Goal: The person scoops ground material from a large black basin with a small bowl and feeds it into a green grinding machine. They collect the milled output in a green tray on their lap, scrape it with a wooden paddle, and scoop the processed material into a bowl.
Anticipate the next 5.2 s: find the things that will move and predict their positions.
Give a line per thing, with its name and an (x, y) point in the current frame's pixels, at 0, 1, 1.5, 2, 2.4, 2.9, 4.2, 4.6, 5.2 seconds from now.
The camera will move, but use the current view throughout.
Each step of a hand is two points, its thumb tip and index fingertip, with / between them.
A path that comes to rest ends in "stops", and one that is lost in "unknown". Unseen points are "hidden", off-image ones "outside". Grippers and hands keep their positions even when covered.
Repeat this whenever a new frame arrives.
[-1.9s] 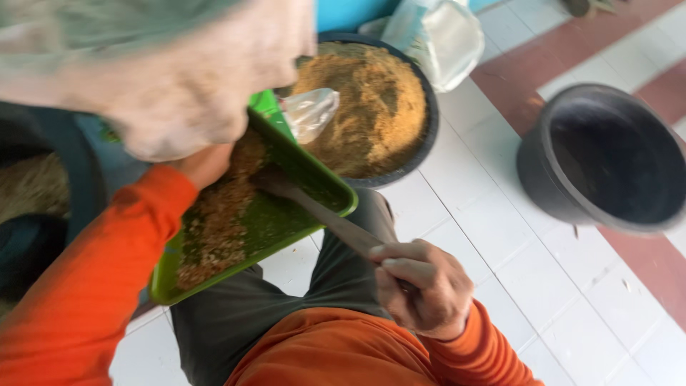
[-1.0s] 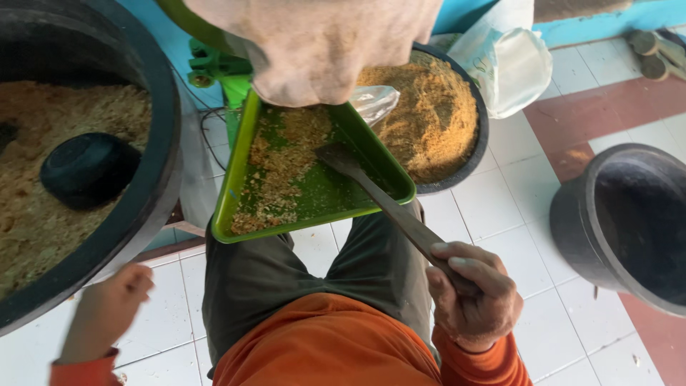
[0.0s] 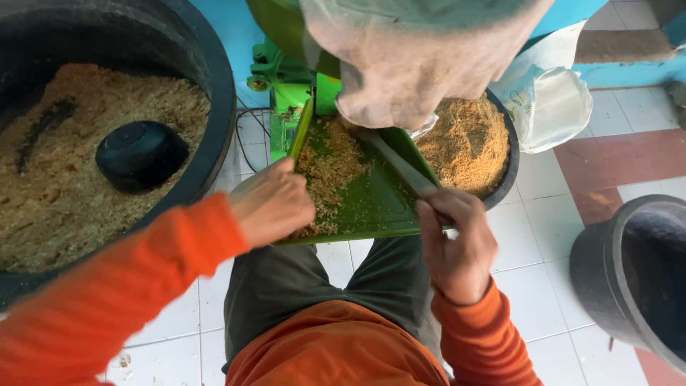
wooden paddle: (413, 178) (376, 196) (372, 187) (369, 178) (366, 170) (426, 198) (402, 202) (369, 180) (405, 168)
left hand: (301, 216)/(289, 222) (309, 228)/(311, 217) (316, 223)/(300, 206) (336, 223)/(311, 207) (353, 236)/(304, 217) (356, 202)/(318, 177) (300, 184)/(297, 185) (286, 220)/(276, 227) (312, 172)/(311, 169)
right hand: (430, 216)/(452, 215) (413, 213)/(417, 194) unknown

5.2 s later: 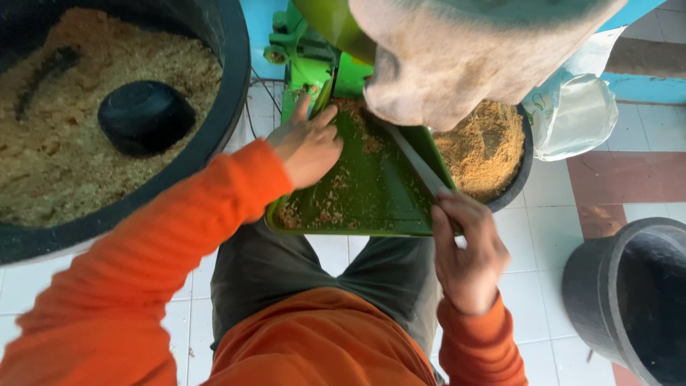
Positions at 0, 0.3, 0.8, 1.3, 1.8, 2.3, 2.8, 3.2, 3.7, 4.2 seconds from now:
wooden paddle: (423, 172) (411, 162) (410, 278) (481, 216) (503, 226) (504, 238) (507, 239) (529, 231) (482, 229) (409, 173)
left hand: (321, 159)/(320, 155) (312, 169)/(324, 150) (283, 178)/(286, 159) (358, 249)/(288, 230) (382, 199)/(315, 210) (380, 200)/(313, 216) (395, 157)/(357, 191) (391, 197)/(412, 195) (330, 133)/(332, 129) (341, 180)/(352, 170)
right hand: (446, 218)/(460, 212) (435, 203)/(452, 200) (498, 301)/(507, 297) (595, 264)/(586, 263) (607, 271)/(601, 272) (598, 269)/(596, 269) (598, 275)/(600, 274) (601, 287)/(607, 287) (530, 270)/(544, 264) (422, 215)/(435, 210)

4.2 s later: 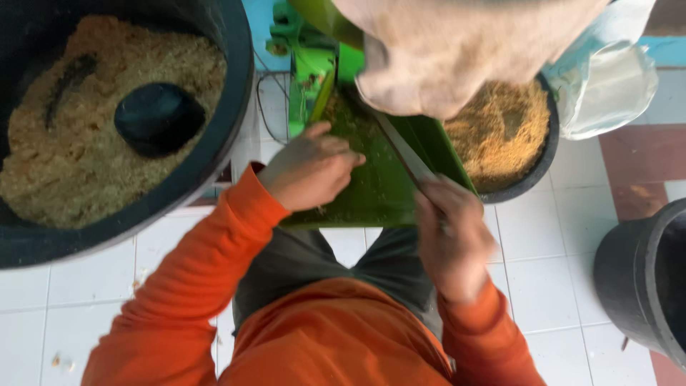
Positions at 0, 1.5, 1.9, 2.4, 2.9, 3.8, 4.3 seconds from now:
wooden paddle: (411, 161) (386, 161) (428, 168) (388, 161) (422, 187) (411, 153) (425, 186)
left hand: (346, 170)/(358, 160) (344, 193)/(350, 189) (344, 192)/(348, 185) (344, 192)/(353, 180) (345, 192)/(352, 183) (342, 191)/(357, 176) (341, 189)/(355, 177)
right hand: (426, 203)/(439, 198) (414, 213)/(423, 210) (450, 216)/(461, 213) (412, 213)/(420, 206) (456, 243)/(474, 244) (401, 182)/(412, 172) (425, 231)/(440, 226)

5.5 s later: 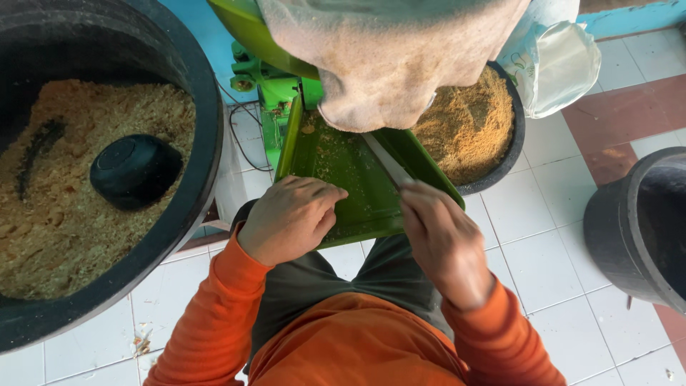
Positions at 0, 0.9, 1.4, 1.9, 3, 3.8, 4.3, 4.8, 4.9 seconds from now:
wooden paddle: (394, 169) (392, 166) (369, 169) (422, 225) (484, 235) (383, 165) (371, 179) (384, 177) (374, 164)
left hand: (331, 209)/(340, 195) (331, 210)/(339, 194) (330, 209)/(339, 195) (332, 217)/(335, 214) (334, 216)/(337, 208) stops
right hand: (406, 207)/(409, 197) (400, 198)/(400, 184) (391, 213)/(393, 202) (478, 283)/(489, 271) (523, 273)/(529, 262) (397, 201)/(399, 185) (406, 222)/(400, 203) (402, 214)/(398, 193) (385, 191)/(380, 172)

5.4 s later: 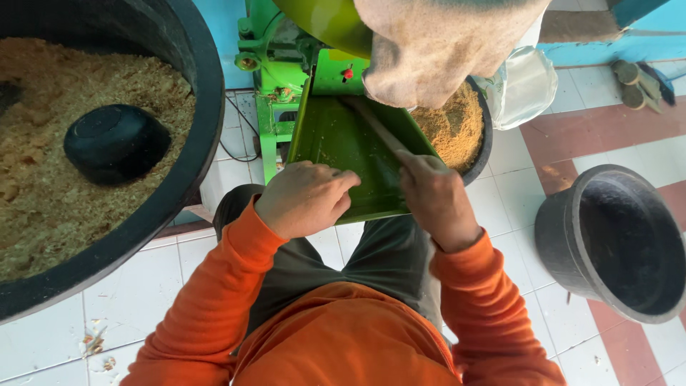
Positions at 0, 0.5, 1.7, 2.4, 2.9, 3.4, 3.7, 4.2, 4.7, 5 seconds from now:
wooden paddle: (394, 146) (404, 161) (498, 164) (499, 185) (490, 169) (473, 63) (457, 77) (450, 56) (465, 40) (478, 23)
left hand: (345, 194)/(348, 188) (347, 183)/(351, 175) (362, 218)/(397, 209) (363, 156)/(367, 141) (366, 133)/(365, 86) (386, 125)/(371, 125) (390, 109)/(384, 102) (390, 92)/(375, 87) (378, 98)/(358, 97) (369, 99)/(348, 100)
right hand: (402, 175)/(397, 155) (481, 197)/(468, 182) (596, 221)/(580, 208) (604, 255)/(590, 239) (571, 219)/(557, 200) (532, 196)/(488, 162) (346, 207)/(310, 220) (340, 161)/(323, 155) (320, 140)/(303, 125) (319, 117)/(309, 114)

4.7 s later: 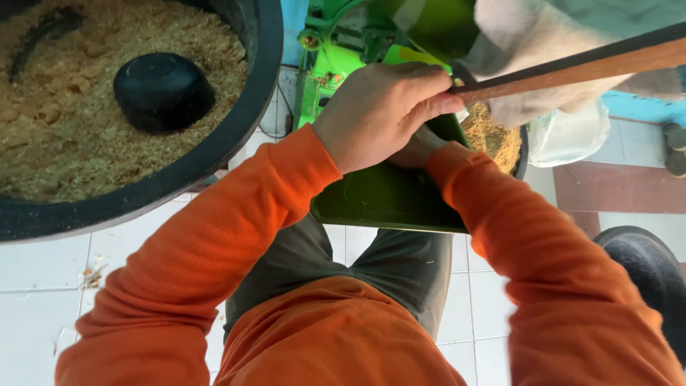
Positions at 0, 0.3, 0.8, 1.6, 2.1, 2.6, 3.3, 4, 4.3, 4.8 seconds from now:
wooden paddle: (573, 69) (597, 53) (533, 163) (487, 202) outside hidden hidden hidden hidden hidden
small black bowl: (163, 92) (163, 92) (163, 92) (163, 92) (163, 92) (163, 92) (155, 91) outside (133, 6) outside
left hand: (456, 108)/(432, 102) (448, 106)/(423, 103) (425, 153)/(410, 148) (382, 151)/(382, 148) (380, 154)/(382, 127) (352, 200)/(352, 173) outside outside outside outside
right hand: (366, 135)/(352, 116) (369, 111)/(359, 106) (544, 177)/(532, 163) (522, 227)/(517, 214) outside (515, 352)/(556, 354) (175, 133)/(122, 114) outside (110, 45)/outside (89, 4)/outside

